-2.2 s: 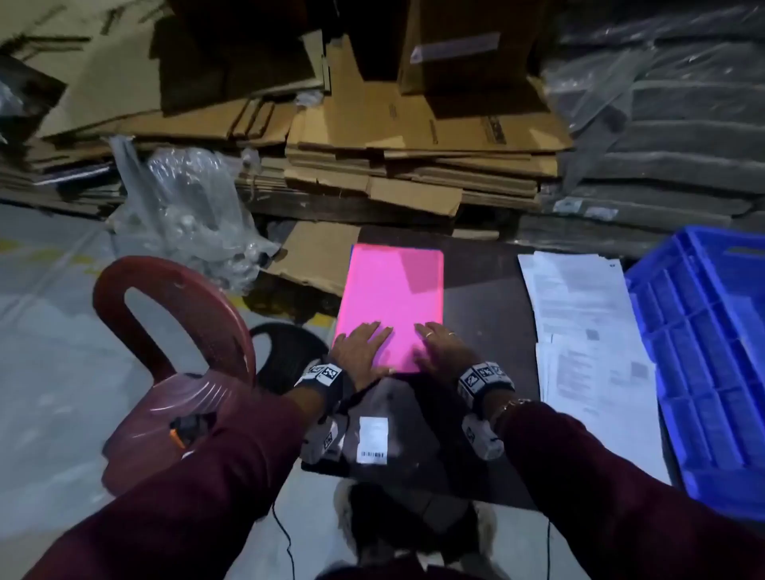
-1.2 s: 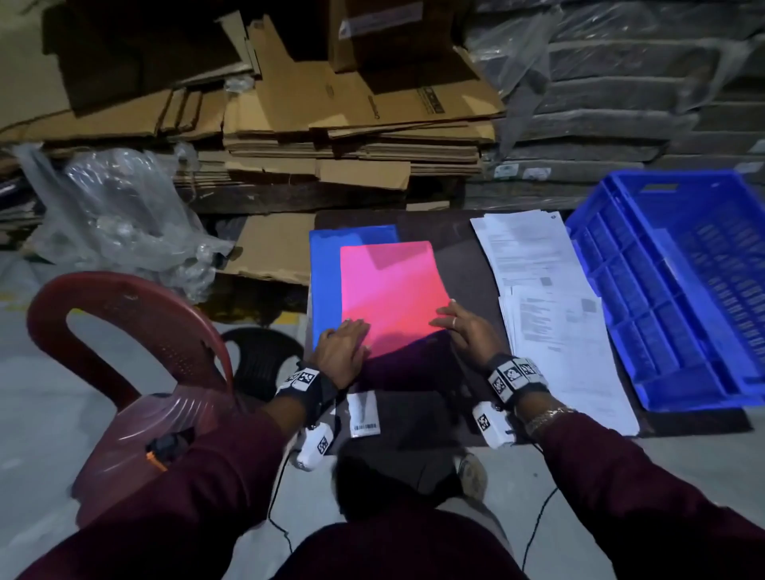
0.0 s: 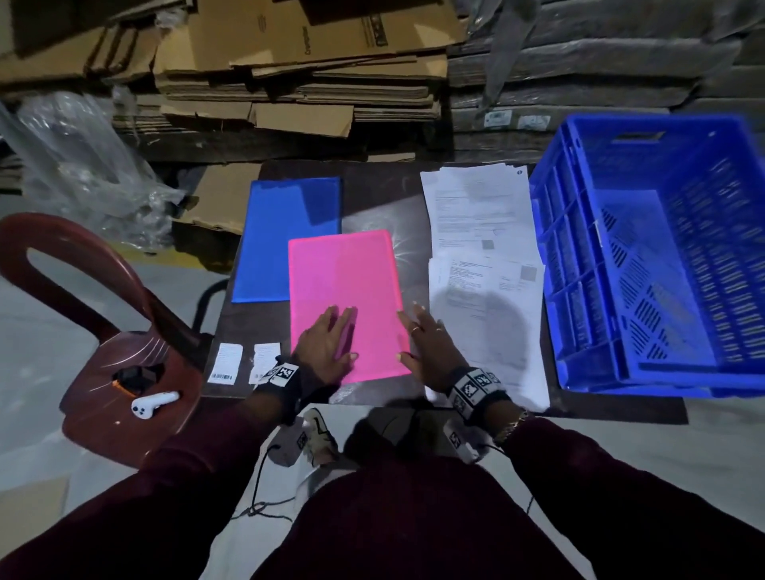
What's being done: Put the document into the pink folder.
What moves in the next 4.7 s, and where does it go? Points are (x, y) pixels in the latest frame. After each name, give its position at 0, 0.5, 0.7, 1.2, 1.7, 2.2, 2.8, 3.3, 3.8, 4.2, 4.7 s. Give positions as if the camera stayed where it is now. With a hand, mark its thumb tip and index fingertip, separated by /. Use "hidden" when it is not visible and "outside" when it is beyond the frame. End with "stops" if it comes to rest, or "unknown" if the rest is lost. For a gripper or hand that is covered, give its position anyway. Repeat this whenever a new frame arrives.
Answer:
white printed invoice sheets: (488, 325) (488, 325) (482, 327) (480, 327) (478, 330) (476, 331) (481, 330) (471, 314) (478, 291) (498, 276) (502, 291)
left hand: (361, 354)/(352, 305) (446, 348)/(439, 308) (454, 350)/(442, 308) (438, 341)/(445, 308) (436, 340)/(446, 306) (428, 345)/(427, 296) (438, 335)/(441, 294) (451, 326)/(463, 290) (443, 297)/(446, 251) (437, 300)/(453, 252) (450, 305)/(473, 264)
right hand: (399, 357)/(401, 311) (493, 345)/(519, 313) (501, 347)/(531, 316) (507, 340)/(519, 315) (511, 345)/(515, 322) (513, 342)/(525, 314) (509, 347)/(521, 318) (498, 328)/(536, 284) (508, 293)/(559, 232) (534, 313)/(528, 281) (545, 310)/(546, 272)

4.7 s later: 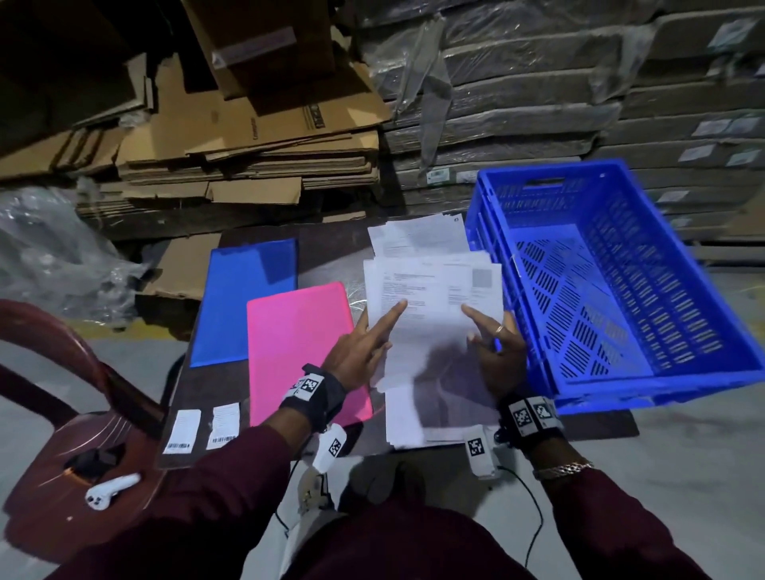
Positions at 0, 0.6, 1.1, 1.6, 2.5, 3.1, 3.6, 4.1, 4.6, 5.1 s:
pink plastic folder: (304, 349) (304, 349) (304, 349) (304, 349) (304, 349) (304, 349) (289, 343) stops
white printed invoice sheets: (435, 325) (428, 323) (424, 319) (433, 319) (398, 305) (419, 307) (436, 308) (399, 351) (390, 354) (376, 346)
left hand: (390, 344)/(403, 303) (384, 323)/(405, 300) (377, 349)/(403, 321) (383, 348)/(416, 321) (364, 307)/(356, 262) unknown
right hand: (476, 339)/(467, 303) (475, 324)/(463, 299) (472, 346)/(450, 320) (464, 333)/(452, 311) (434, 312)/(432, 268) unknown

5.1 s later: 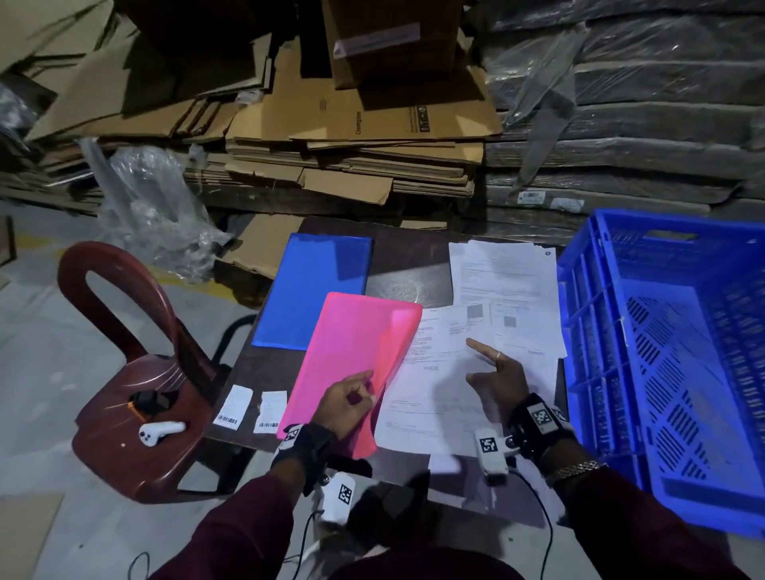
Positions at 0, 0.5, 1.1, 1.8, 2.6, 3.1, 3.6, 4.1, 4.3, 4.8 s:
pink plastic folder: (354, 364) (352, 367) (361, 366) (375, 374) (373, 371) (372, 370) (369, 369) stops
white printed invoice sheets: (439, 377) (435, 376) (443, 371) (438, 387) (384, 373) (375, 374) (372, 372) stops
left hand: (372, 404)/(365, 410) (374, 406)/(368, 409) (389, 396)/(389, 397) (380, 387)/(361, 355) (356, 426)/(366, 378) (358, 416)/(346, 361) (363, 419)/(352, 359) (352, 409)/(351, 357) (343, 379)/(349, 345) (402, 413)/(416, 364)
right hand: (475, 383)/(471, 344) (469, 376)/(468, 342) (471, 377)/(480, 343) (481, 400)/(482, 369) (434, 390)/(431, 360) (412, 404)/(419, 365) (403, 410)/(413, 367) (392, 405)/(402, 374) (400, 404)/(415, 368) (459, 423)/(500, 393)

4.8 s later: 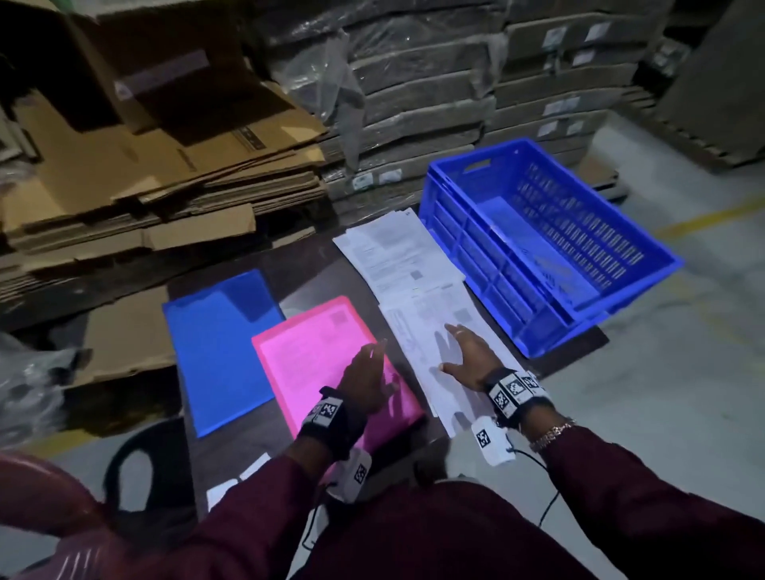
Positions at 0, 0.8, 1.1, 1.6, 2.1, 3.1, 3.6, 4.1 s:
white sheets with printed table: (448, 349) (452, 351) (457, 348) (461, 348) (462, 351) (463, 353) (464, 334) (471, 313)
left hand: (395, 386)/(381, 342) (447, 378)/(419, 347) (464, 363)/(437, 337) (464, 367)/(439, 344) (459, 372)/(437, 344) (459, 379)/(432, 346) (457, 363)/(425, 330) (443, 347)/(444, 313)
right hand: (440, 362)/(451, 322) (482, 356)/(479, 324) (487, 356)/(479, 329) (491, 364)/(480, 338) (491, 356)/(485, 333) (495, 359)/(480, 336) (505, 337)/(482, 300) (511, 316)/(496, 273)

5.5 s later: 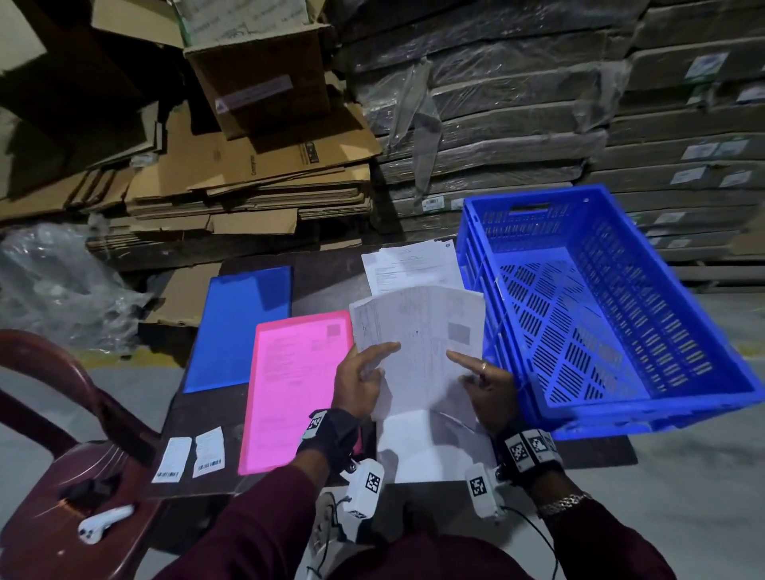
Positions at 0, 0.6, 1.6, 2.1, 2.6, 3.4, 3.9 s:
white sheets with printed table: (421, 362) (421, 362) (431, 348) (435, 341) (401, 345) (386, 367) (382, 369)
left hand: (376, 376)/(394, 347) (391, 362)/(392, 337) (352, 422)/(327, 402) (351, 421)/(340, 418) (319, 411)/(327, 418) (330, 414)/(325, 408) (324, 414)/(317, 409)
right hand: (465, 376)/(452, 351) (454, 359)/(454, 331) unknown

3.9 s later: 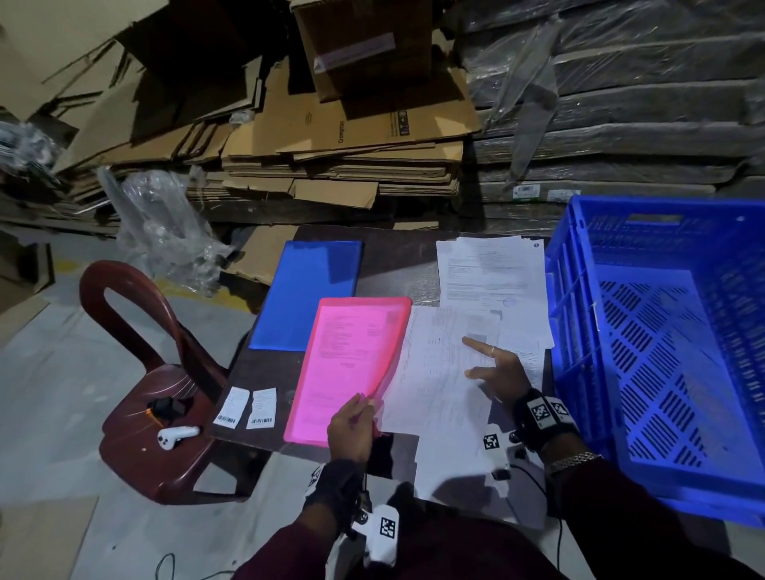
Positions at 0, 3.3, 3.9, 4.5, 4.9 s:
white sheets with printed table: (439, 373) (379, 375) (366, 376) (350, 374) (350, 375)
left hand: (372, 406)/(365, 397) (313, 384)/(314, 382) (301, 410)/(314, 392) (315, 436)/(314, 367) (308, 447)/(308, 369)
right hand: (474, 377)/(466, 343) (426, 411)/(431, 389) (424, 405)/(408, 385) (378, 402)/(404, 370) (408, 437)/(407, 393)

